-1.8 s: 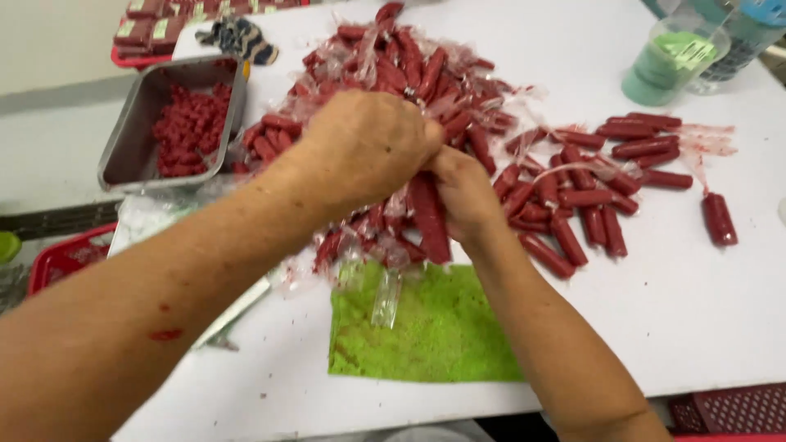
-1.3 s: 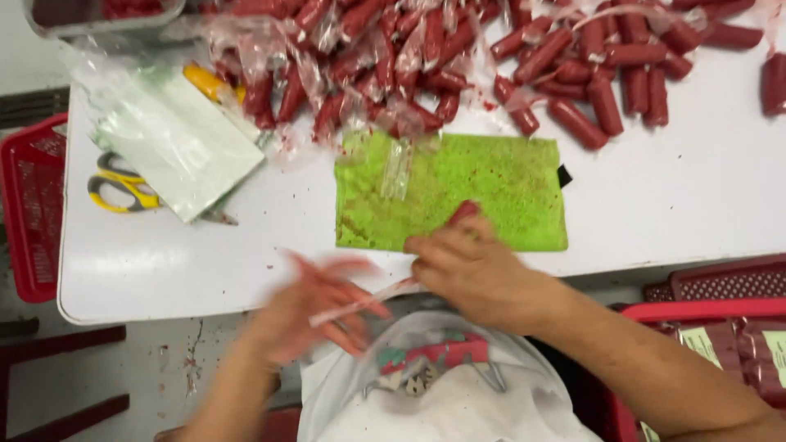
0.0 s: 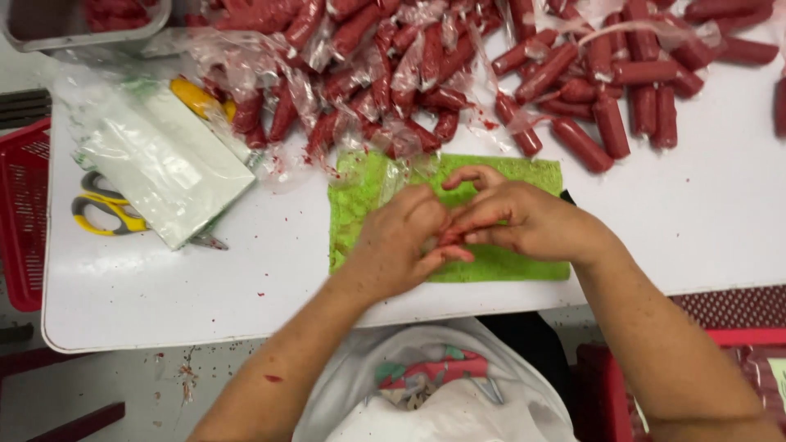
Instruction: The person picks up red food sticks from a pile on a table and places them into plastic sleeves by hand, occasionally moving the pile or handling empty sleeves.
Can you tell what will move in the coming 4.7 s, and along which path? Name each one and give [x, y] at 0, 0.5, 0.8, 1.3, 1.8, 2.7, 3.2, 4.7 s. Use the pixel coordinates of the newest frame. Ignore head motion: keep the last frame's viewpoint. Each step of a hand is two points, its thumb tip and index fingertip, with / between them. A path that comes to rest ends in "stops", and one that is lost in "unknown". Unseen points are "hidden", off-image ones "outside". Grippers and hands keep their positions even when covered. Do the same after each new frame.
red sausage in plastic sleeve: [450, 233] [463, 230] [473, 251] [572, 23] stops
red sausage in plastic sleeve: hidden hidden hidden [351, 69] [333, 242] [243, 308] hidden [413, 282]
left hand: [465, 263]/[441, 234] [467, 213]/[478, 209] [387, 165]/[385, 172] [347, 110]/[343, 90] [353, 249]/[349, 251] [292, 313]/[302, 261] unknown
right hand: [460, 246]/[441, 244] [465, 223]/[466, 213] [465, 218]/[451, 226] [443, 160]/[428, 144] [383, 239]/[347, 207] [236, 296]/[210, 287] outside [460, 274]/[461, 273]

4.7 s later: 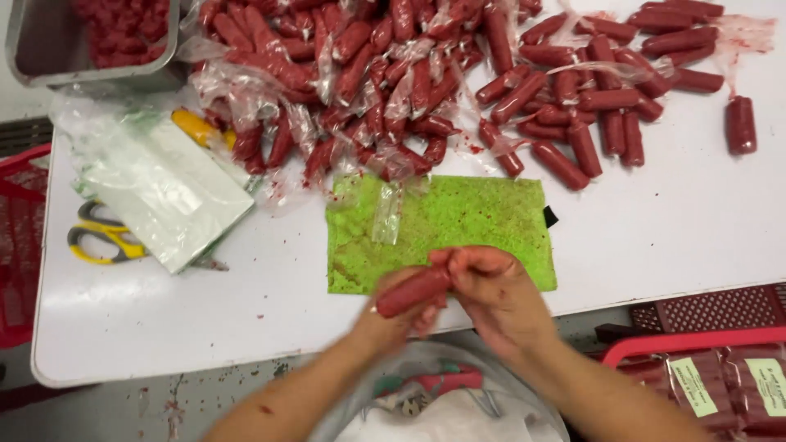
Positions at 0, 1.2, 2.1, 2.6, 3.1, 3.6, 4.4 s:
red sausage in plastic sleeve: [413, 291] [449, 234] [523, 104] stops
red sausage in plastic sleeve: hidden hidden [417, 235] [423, 340] [422, 370] [407, 289] [432, 271]
left hand: [433, 279]/[440, 294] [458, 228]/[465, 221] [411, 245]/[386, 191] [348, 364]/[371, 343] [401, 399]/[393, 415] [438, 291]/[448, 307] [442, 291]/[406, 273]
right hand: [456, 282]/[457, 281] [436, 239]/[446, 219] [418, 194]/[396, 194] [425, 297]/[419, 304] [435, 404]/[425, 405] [443, 276]/[439, 274] [424, 276]/[424, 261]

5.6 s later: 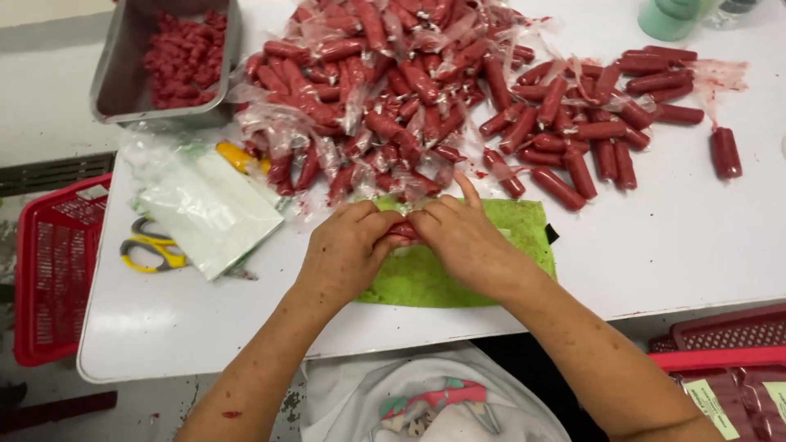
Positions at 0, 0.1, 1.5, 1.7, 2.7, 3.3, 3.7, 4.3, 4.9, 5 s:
red sausage in plastic sleeve: [403, 230] [394, 242] [444, 299] [457, 386] [450, 275] [454, 273] [515, 207] hidden hidden hidden
red sausage in plastic sleeve: hidden hidden hidden hidden hidden hidden [463, 152] [492, 206] [473, 306] [456, 280]
left hand: [405, 240]/[401, 221] [394, 251]/[390, 232] [433, 365]/[434, 381] [426, 392]/[430, 390] [470, 302]/[446, 266] [460, 260]/[468, 266] [449, 169]/[468, 155] [487, 161]/[497, 170] [350, 318]/[382, 318] [353, 327]/[396, 330]
right hand: [423, 232]/[415, 217] [422, 242]/[413, 227] [447, 356]/[443, 351] [478, 392]/[469, 397] [461, 281]/[447, 284] [445, 265]/[443, 253] [505, 173]/[500, 178] [476, 216]/[451, 202] [460, 308]/[449, 311] [446, 330]/[441, 331]

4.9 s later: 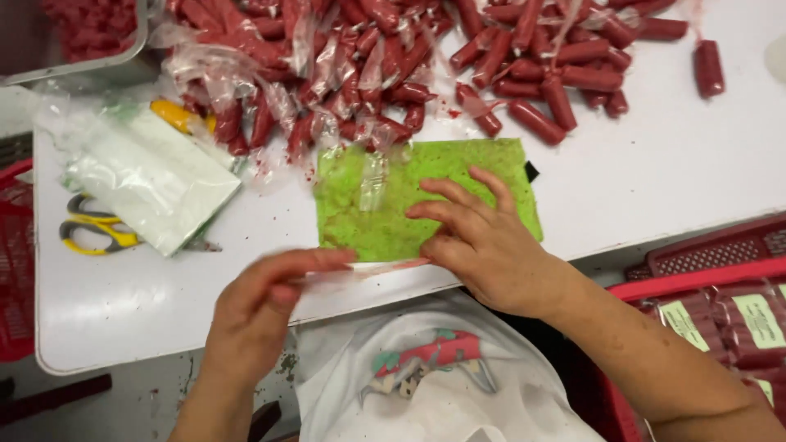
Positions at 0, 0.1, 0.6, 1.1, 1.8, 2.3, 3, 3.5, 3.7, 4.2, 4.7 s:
red sausage in plastic sleeve: [440, 252] [425, 227] [411, 371] [403, 182] [424, 193] [450, 207] outside outside hidden hidden hidden
red sausage in plastic sleeve: hidden hidden hidden hidden hidden hidden [444, 154] [458, 253] [438, 233] [421, 337] [430, 217]
left hand: [311, 279]/[348, 275] [323, 287]/[371, 286] [408, 337]/[410, 341] [416, 219]/[423, 223] [418, 209]/[399, 188] [394, 132]/[408, 142] [430, 184]/[404, 147] [381, 249]/[400, 287] [334, 303]/[383, 280] [415, 302]/[413, 312] [426, 234]/[432, 232]
right hand: [433, 256]/[422, 261] [423, 280]/[417, 282] [446, 354]/[445, 368] [429, 210]/[427, 209] [411, 205]/[430, 188] [427, 184]/[415, 201] [442, 125]/[425, 133] [446, 253]/[441, 264] [426, 280]/[418, 282] [444, 334]/[441, 331] [435, 229]/[436, 226]

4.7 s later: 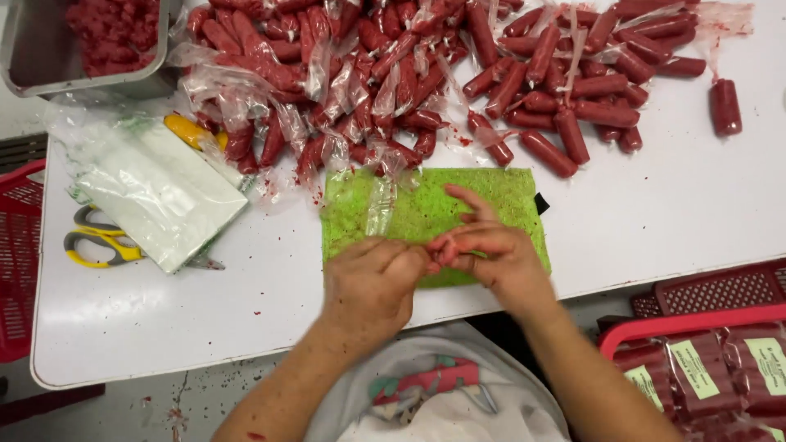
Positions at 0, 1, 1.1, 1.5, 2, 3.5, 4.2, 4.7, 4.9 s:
red sausage in plastic sleeve: [438, 254] [447, 233] [451, 232] [479, 216] [617, 14] hidden hidden hidden hidden
red sausage in plastic sleeve: hidden hidden hidden hidden hidden [455, 270] [438, 281] [424, 327] [410, 236]
left hand: [432, 266]/[439, 264] [451, 164]/[453, 146] [440, 196]/[424, 135] [467, 219]/[473, 229] outside [466, 255]/[479, 263] [422, 355]/[420, 369] [454, 305]/[458, 309] [446, 262]/[457, 270]
right hand: [442, 261]/[443, 259] [456, 213]/[449, 201] [451, 216]/[451, 202] [448, 227]/[434, 206] [534, 148]/[560, 108] [456, 277]/[441, 279] [436, 347]/[428, 342] [453, 292]/[454, 294] [455, 237]/[451, 240]

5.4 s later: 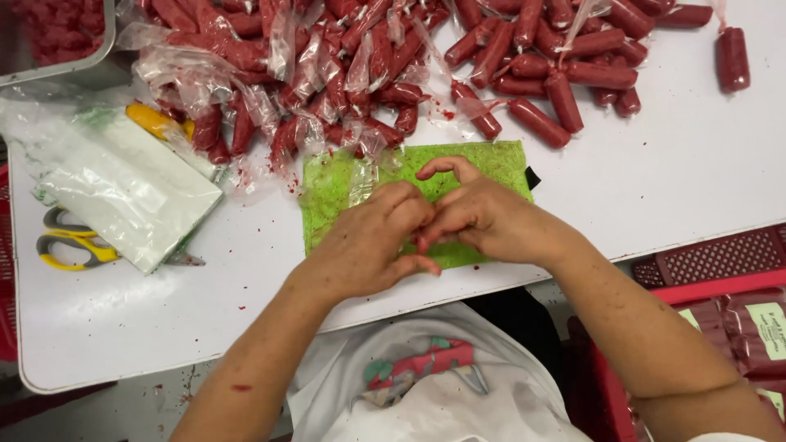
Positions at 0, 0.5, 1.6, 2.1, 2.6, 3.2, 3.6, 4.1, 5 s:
red sausage in plastic sleeve: [426, 236] [421, 231] [524, 115] [498, 67] stops
red sausage in plastic sleeve: hidden hidden hidden outside [431, 241] [419, 251] [408, 376] [392, 253] [420, 224]
left hand: [437, 268]/[423, 220] [438, 242]/[420, 216] outside outside [458, 121]/[477, 128] [294, 319]/[335, 297] [388, 378]/[398, 385] [418, 260]/[420, 272] [431, 237]/[396, 209]
right hand: [434, 237]/[418, 245] [421, 245]/[414, 240] [485, 95]/[490, 77] outside [437, 214]/[415, 243] [399, 316]/[403, 310] [440, 392]/[435, 409] [432, 230]/[432, 230] [422, 209]/[427, 199]

